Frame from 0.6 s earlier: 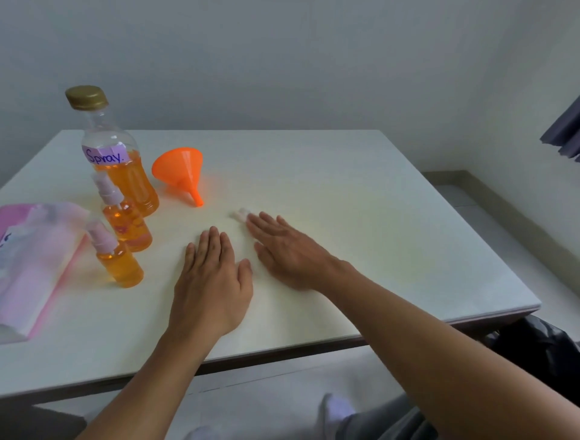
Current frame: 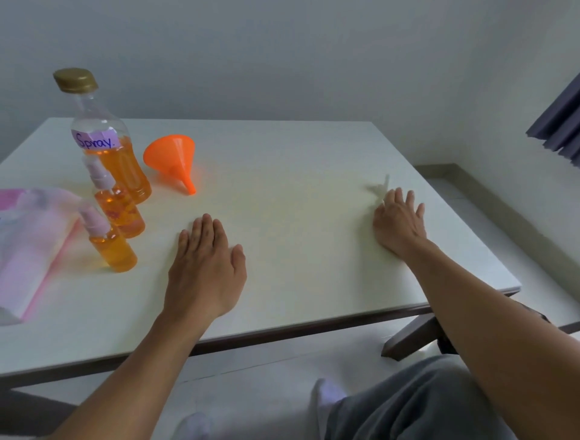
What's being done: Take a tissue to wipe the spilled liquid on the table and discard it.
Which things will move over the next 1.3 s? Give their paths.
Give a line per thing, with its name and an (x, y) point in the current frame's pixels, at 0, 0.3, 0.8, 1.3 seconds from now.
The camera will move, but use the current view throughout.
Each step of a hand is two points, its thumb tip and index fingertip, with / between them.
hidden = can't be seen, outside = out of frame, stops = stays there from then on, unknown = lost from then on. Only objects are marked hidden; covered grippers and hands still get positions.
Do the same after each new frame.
white tissue: (385, 190) (308, 188) (337, 190) (326, 220)
left hand: (235, 241)/(214, 213) (235, 241)/(212, 213) (234, 241)/(213, 213) (250, 253)/(245, 221)
right hand: (382, 206)/(392, 191) (289, 202)/(289, 199) (346, 212)/(341, 189) (351, 248)/(343, 221)

